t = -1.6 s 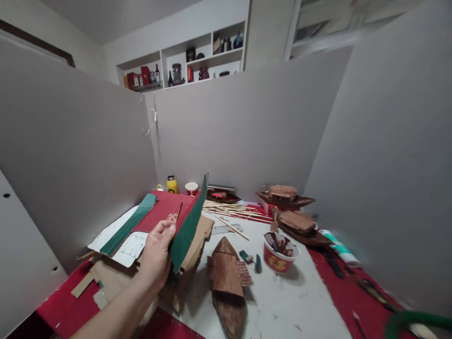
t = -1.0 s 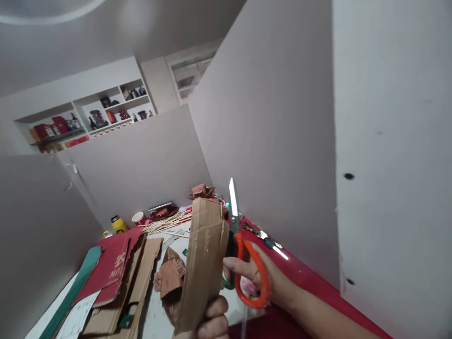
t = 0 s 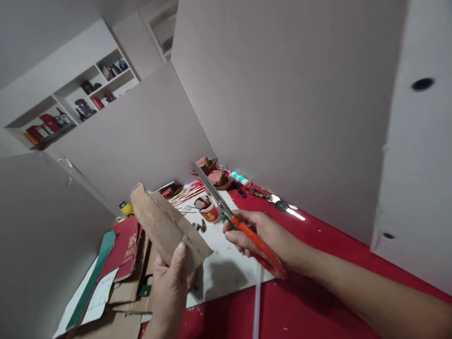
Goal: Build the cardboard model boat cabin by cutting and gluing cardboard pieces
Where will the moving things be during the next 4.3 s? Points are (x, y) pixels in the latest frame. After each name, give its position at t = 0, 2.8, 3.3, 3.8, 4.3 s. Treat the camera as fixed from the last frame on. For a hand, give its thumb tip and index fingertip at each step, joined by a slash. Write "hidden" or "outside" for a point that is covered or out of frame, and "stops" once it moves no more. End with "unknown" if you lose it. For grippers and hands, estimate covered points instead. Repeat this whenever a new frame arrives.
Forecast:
scissors with orange and green handles: (233, 221) hidden outside outside outside
brown cardboard cabin piece: (173, 235) outside outside outside outside
left hand: (181, 241)/(178, 233) outside outside outside outside

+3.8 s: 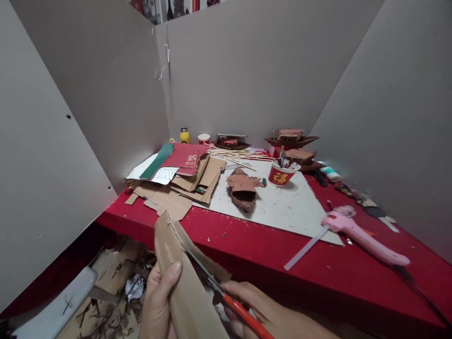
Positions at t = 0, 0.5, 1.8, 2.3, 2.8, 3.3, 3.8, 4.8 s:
scissors with orange and green handles: (222, 294) (220, 285) (216, 281) (228, 258) (259, 201) (273, 186) (240, 172) (228, 172)
brown cardboard cabin piece: (189, 292) (196, 287) (204, 299) (188, 277) (218, 203) (192, 154) (201, 168) (199, 175)
left hand: (183, 260)/(180, 258) (190, 257)/(186, 251) (189, 252)/(183, 247) (179, 230)/(176, 232) (220, 209)/(223, 208) (196, 150)/(196, 155) (202, 162)/(205, 167) (204, 165)/(207, 172)
right hand: (234, 326)/(215, 296) (222, 305)/(212, 307) (210, 301)/(210, 305) (222, 287)/(218, 281) (241, 217)/(243, 218) (269, 194)/(263, 196) (238, 178)/(230, 177) (221, 176)/(232, 185)

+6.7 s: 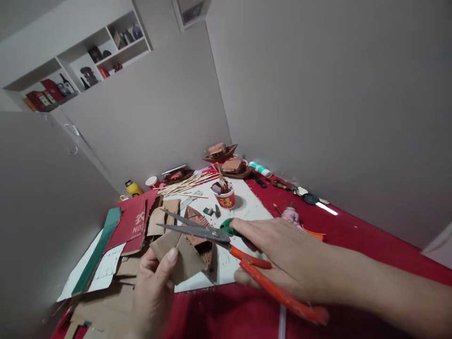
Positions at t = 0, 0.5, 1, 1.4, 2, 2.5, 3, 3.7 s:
scissors with orange and green handles: (230, 243) (226, 246) (231, 251) (234, 261) outside (243, 316) (236, 278) (232, 277)
brown cardboard cabin piece: (180, 256) (188, 259) (190, 259) (188, 267) outside outside (153, 296) (175, 282)
left hand: (177, 251)/(175, 241) (183, 251)/(185, 253) (187, 251)/(188, 252) (184, 265)/(186, 264) outside outside (154, 291)/(159, 283) (182, 285)/(186, 284)
right hand: (233, 270)/(249, 255) (232, 264)/(238, 248) (237, 270)/(249, 255) (239, 277)/(256, 264) outside unknown

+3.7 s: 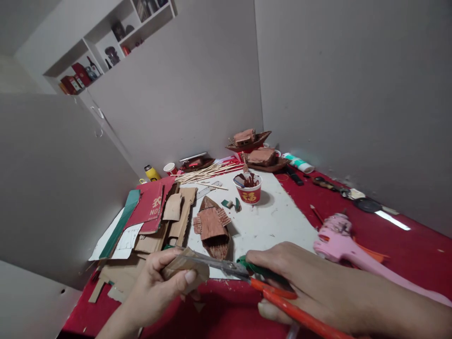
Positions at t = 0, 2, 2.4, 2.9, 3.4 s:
scissors with orange and green handles: (250, 275) hidden (248, 305) (248, 298) (246, 291)
brown cardboard cabin piece: (188, 269) (176, 305) (161, 315) (182, 303) (181, 293)
left hand: (195, 273)/(199, 273) (167, 297)/(168, 290) (151, 303)/(155, 296) (184, 295)/(183, 305) (177, 284)/(176, 276)

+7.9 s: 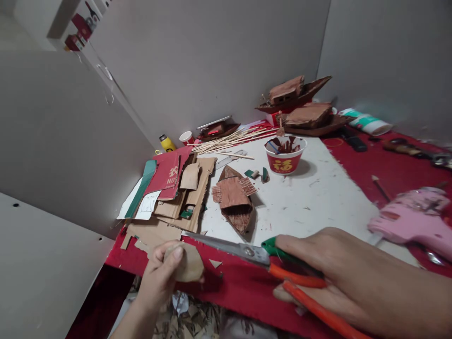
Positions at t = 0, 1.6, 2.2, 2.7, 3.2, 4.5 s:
scissors with orange and green handles: (270, 260) (262, 241) outside (385, 136) (348, 143) (364, 148)
brown cardboard cabin piece: (188, 263) (186, 291) (228, 227) (228, 207) (233, 205) (227, 205)
left hand: (182, 247)/(192, 254) (178, 280)/(183, 281) (225, 220)/(226, 213) (218, 205)/(218, 205) (218, 207)/(220, 205) (213, 200)/(218, 196)
right hand: (274, 280)/(302, 278) (272, 257)/(301, 256) outside (405, 140)/(425, 130) (355, 137)/(359, 133) (234, 197)/(236, 202)

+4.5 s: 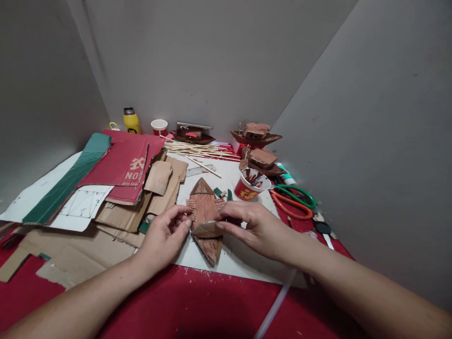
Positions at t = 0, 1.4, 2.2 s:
left hand: (192, 220)/(194, 214) (201, 228)/(203, 231) (200, 229)/(199, 229)
right hand: (218, 223)/(218, 229) (219, 226)/(222, 232) (320, 273)/(318, 267)

